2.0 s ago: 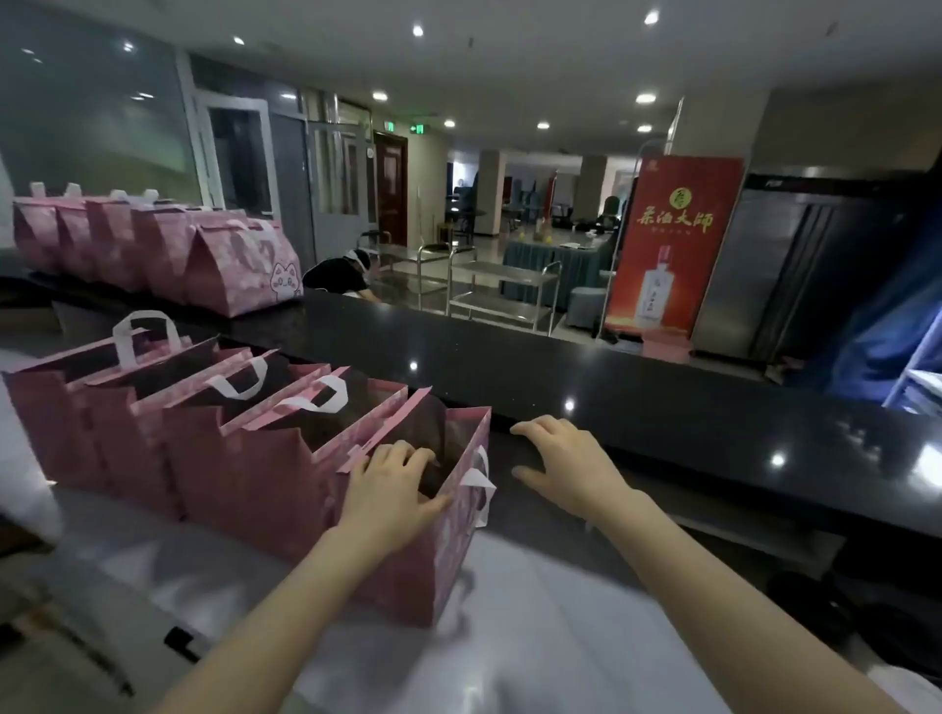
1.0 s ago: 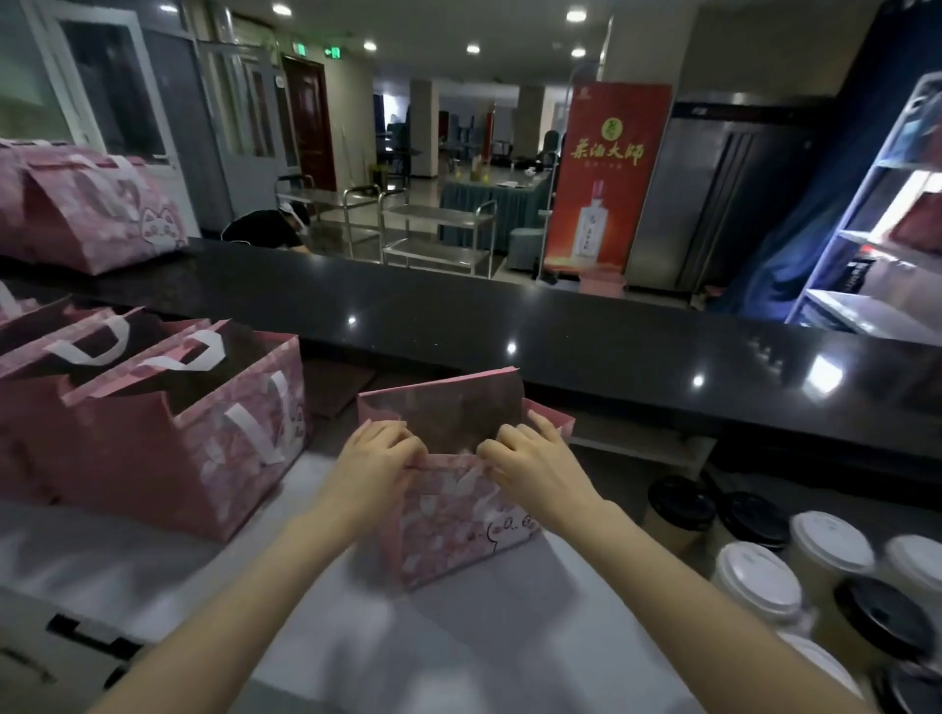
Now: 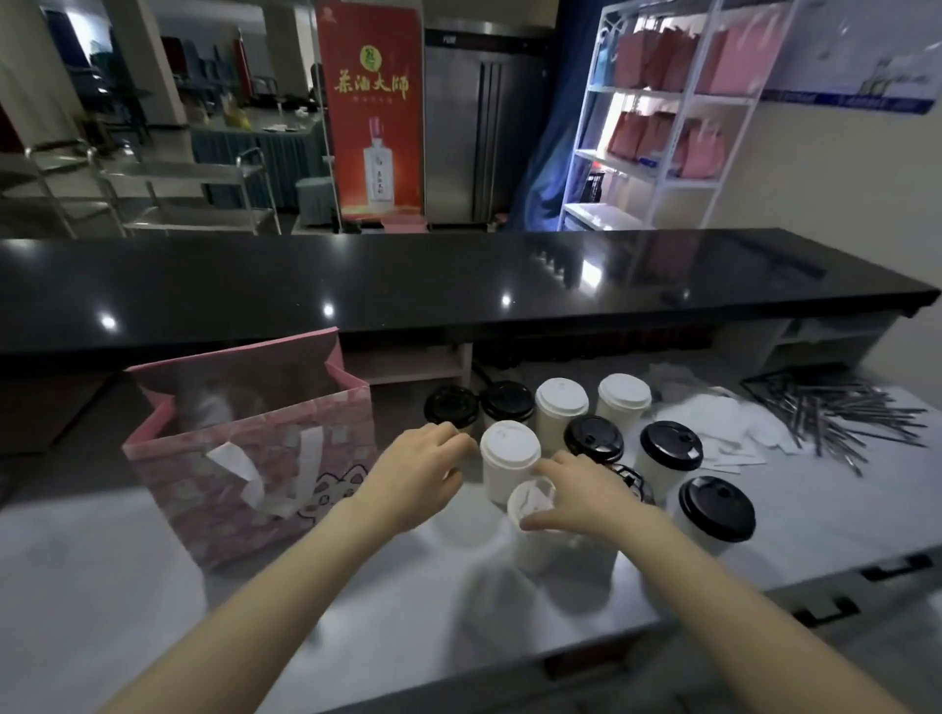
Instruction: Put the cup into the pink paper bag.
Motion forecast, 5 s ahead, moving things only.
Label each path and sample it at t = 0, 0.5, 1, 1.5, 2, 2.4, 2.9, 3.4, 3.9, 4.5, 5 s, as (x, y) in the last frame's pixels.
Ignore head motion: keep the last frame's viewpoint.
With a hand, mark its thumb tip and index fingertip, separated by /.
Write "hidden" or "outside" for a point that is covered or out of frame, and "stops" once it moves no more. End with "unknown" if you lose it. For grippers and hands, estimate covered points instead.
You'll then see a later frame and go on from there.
pink paper bag with cat print: (258, 449) (258, 449) (262, 453) (243, 456) (261, 473) (275, 481) (277, 478) (265, 463) (252, 451) (302, 469) (305, 471)
white cup with white lid: (536, 526) (506, 471) (257, 327) (149, 384) (220, 476) (224, 494) (224, 497) (237, 493) (237, 498) (280, 527) (280, 527)
white cup with white lid: (509, 459) (509, 459) (509, 459) (509, 459) (509, 459) (509, 459) (509, 459) (509, 459) (509, 459) (502, 463) (486, 454)
left hand: (452, 470)/(466, 456) (390, 449)/(402, 430) (158, 391)/(168, 383) (192, 454)/(189, 382) (210, 541)/(189, 429) (202, 538)/(170, 487) (174, 535)/(163, 456) (185, 533)/(166, 419) (212, 490)/(175, 391) (295, 553)/(253, 429) (299, 548)/(244, 426)
right hand: (521, 523)/(530, 471) (504, 508)/(483, 431) (315, 355)/(298, 271) (213, 410)/(207, 328) (258, 501)/(226, 426) (253, 510)/(218, 453) (252, 501)/(211, 461) (268, 505)/(217, 468) (239, 495)/(210, 444) (488, 468)/(491, 414) (495, 482)/(471, 421)

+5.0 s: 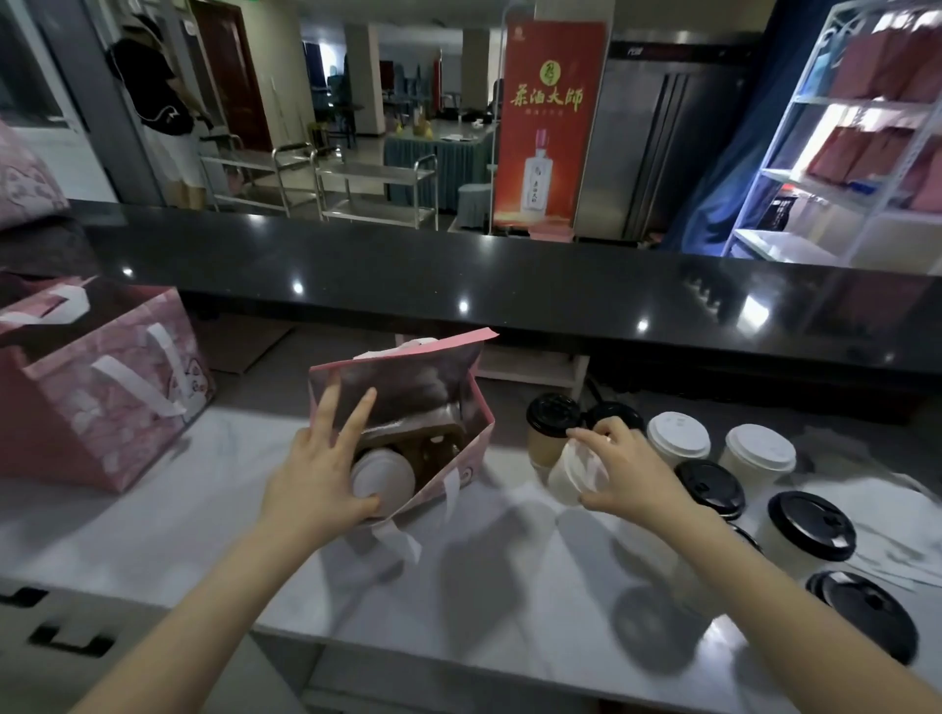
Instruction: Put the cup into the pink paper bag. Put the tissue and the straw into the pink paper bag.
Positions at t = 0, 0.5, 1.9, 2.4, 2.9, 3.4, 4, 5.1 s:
pink paper bag with cat print: (409, 434) (390, 434) (398, 409) (392, 403) (390, 408) (390, 414) (409, 412) (409, 412)
white cup with white lid: (578, 470) (413, 377) (414, 418) (419, 412) (409, 397) (398, 379) hidden hidden
left hand: (391, 498)/(371, 383) (390, 465)/(364, 358) (368, 441)/(352, 332) (367, 406)/(346, 323) (344, 400)/(330, 397) (359, 405)/(357, 395) (683, 471)/(688, 465) (883, 495)/(876, 474)
right hand: (581, 499)/(570, 432) (429, 412)/(407, 328) (426, 433)/(414, 391) (415, 424)/(414, 383) (474, 409)/(470, 398) (479, 364)/(475, 356) (776, 462)/(763, 456) (924, 480)/(927, 467)

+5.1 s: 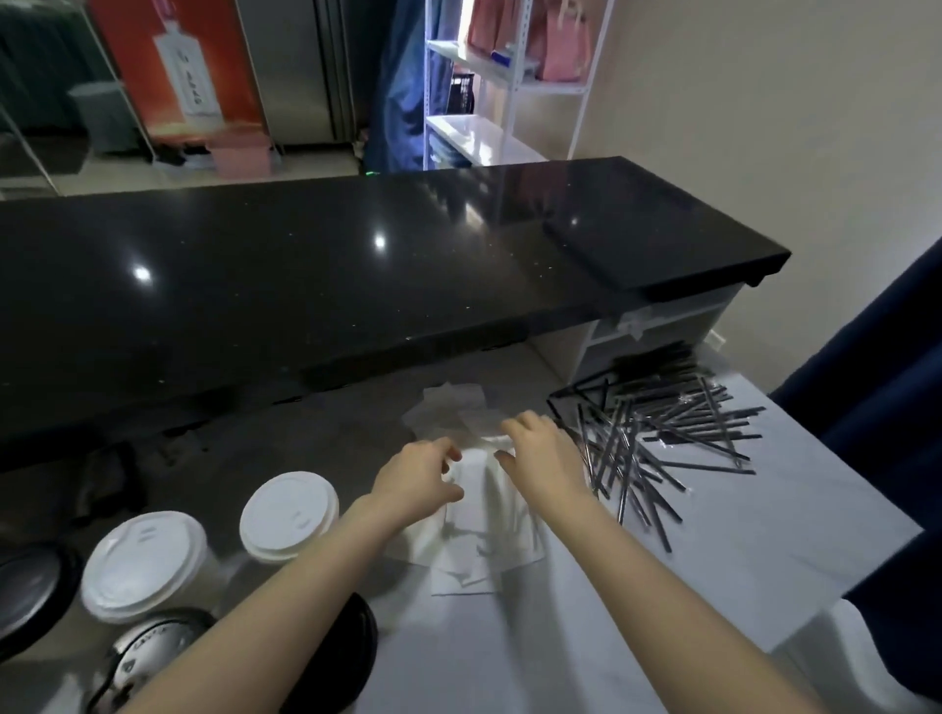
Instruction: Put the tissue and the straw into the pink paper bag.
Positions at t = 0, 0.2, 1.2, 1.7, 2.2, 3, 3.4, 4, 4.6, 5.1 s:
white tissue: (478, 478) (476, 475) (506, 466) outside hidden hidden hidden hidden hidden hidden
left hand: (461, 488)/(460, 455) (457, 485)/(455, 456) (479, 479)/(478, 476) outside unknown
right hand: (501, 446)/(505, 424) (500, 451)/(496, 444) (502, 483)/(495, 425) (92, 620)/(85, 609) unknown

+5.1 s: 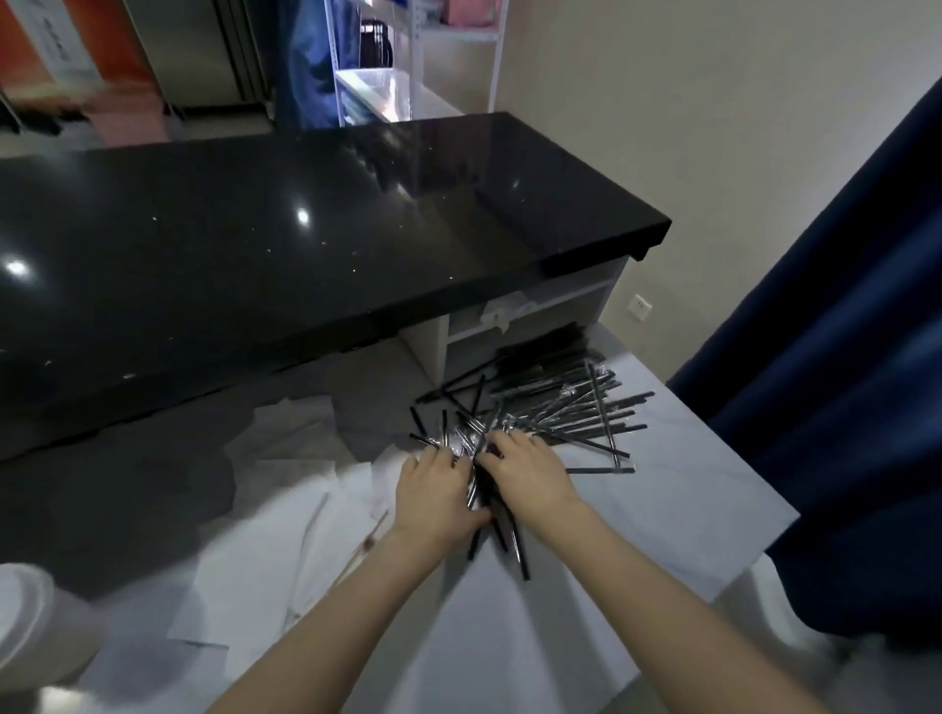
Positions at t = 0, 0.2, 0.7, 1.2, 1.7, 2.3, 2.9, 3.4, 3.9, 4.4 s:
black wrapped straw: hidden (474, 462) (460, 475) (172, 708) hidden hidden hidden hidden hidden hidden
left hand: (489, 501)/(463, 474) (474, 496)/(459, 485) (443, 489)/(433, 489) outside unknown
right hand: (504, 497)/(494, 483) (496, 468)/(498, 478) (501, 484)/(485, 470) (235, 658)/(209, 619) unknown

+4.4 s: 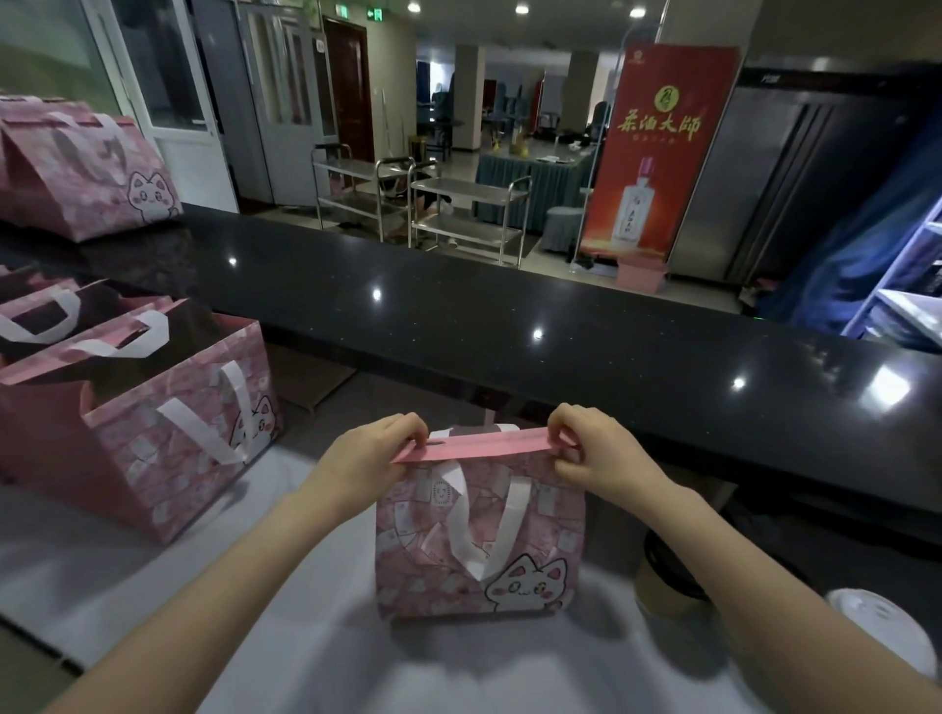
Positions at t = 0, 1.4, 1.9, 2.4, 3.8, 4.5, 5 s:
pink paper bag with cat print: (480, 523) (481, 526) (482, 529) (485, 531) (476, 550) (513, 536) (743, 409)
left hand: (408, 464)/(419, 446) (412, 464)/(422, 457) (462, 461)/(454, 454) (476, 466)/(467, 461) (401, 660)/(410, 558) outside/(432, 671) (742, 576)/(730, 447)
right hand: (554, 459)/(552, 442) (563, 465)/(553, 453) (524, 462)/(519, 458) (487, 460)/(484, 457) (464, 709)/(521, 592) outside/(597, 701) (825, 602)/outside

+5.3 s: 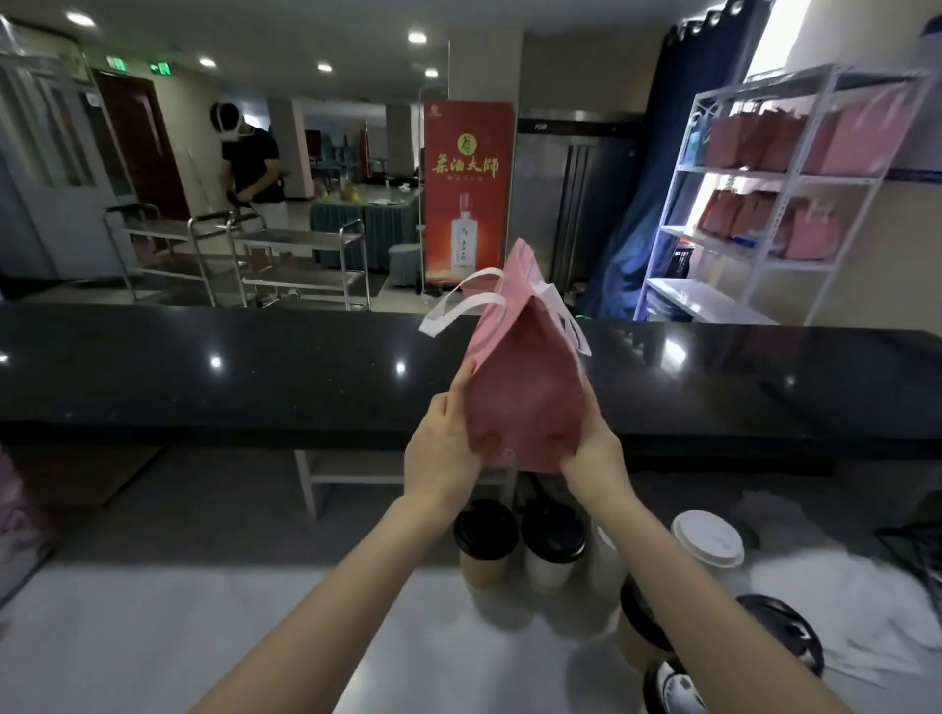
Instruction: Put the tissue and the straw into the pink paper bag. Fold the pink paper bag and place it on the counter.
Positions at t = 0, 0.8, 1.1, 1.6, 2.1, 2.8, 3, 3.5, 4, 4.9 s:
pink paper bag with cat print: (523, 368) (534, 323) stops
pink paper bag with cat print: (18, 530) (18, 530) (18, 530) (18, 530) (7, 543) (102, 560) (171, 568) (332, 553) (353, 537) (373, 526)
brown cup with black lid: (486, 542) (486, 542) (486, 542) (486, 542) (486, 542) (486, 542) (486, 542) (486, 542) (479, 545) (478, 507)
left hand: (502, 435)/(469, 355) (503, 378)/(475, 318) (426, 441)/(425, 414) (58, 676)/(54, 648) outside outside outside (225, 629)/(220, 624) (231, 554)/(249, 521) (232, 591)/(235, 521)
right hand: (549, 432)/(574, 361) (556, 384)/(577, 342) (537, 438)/(539, 410) (259, 615)/(259, 578) outside outside (28, 611)/(27, 607) (326, 670)/(313, 654) (446, 562)/(448, 505) (449, 559)/(444, 470)

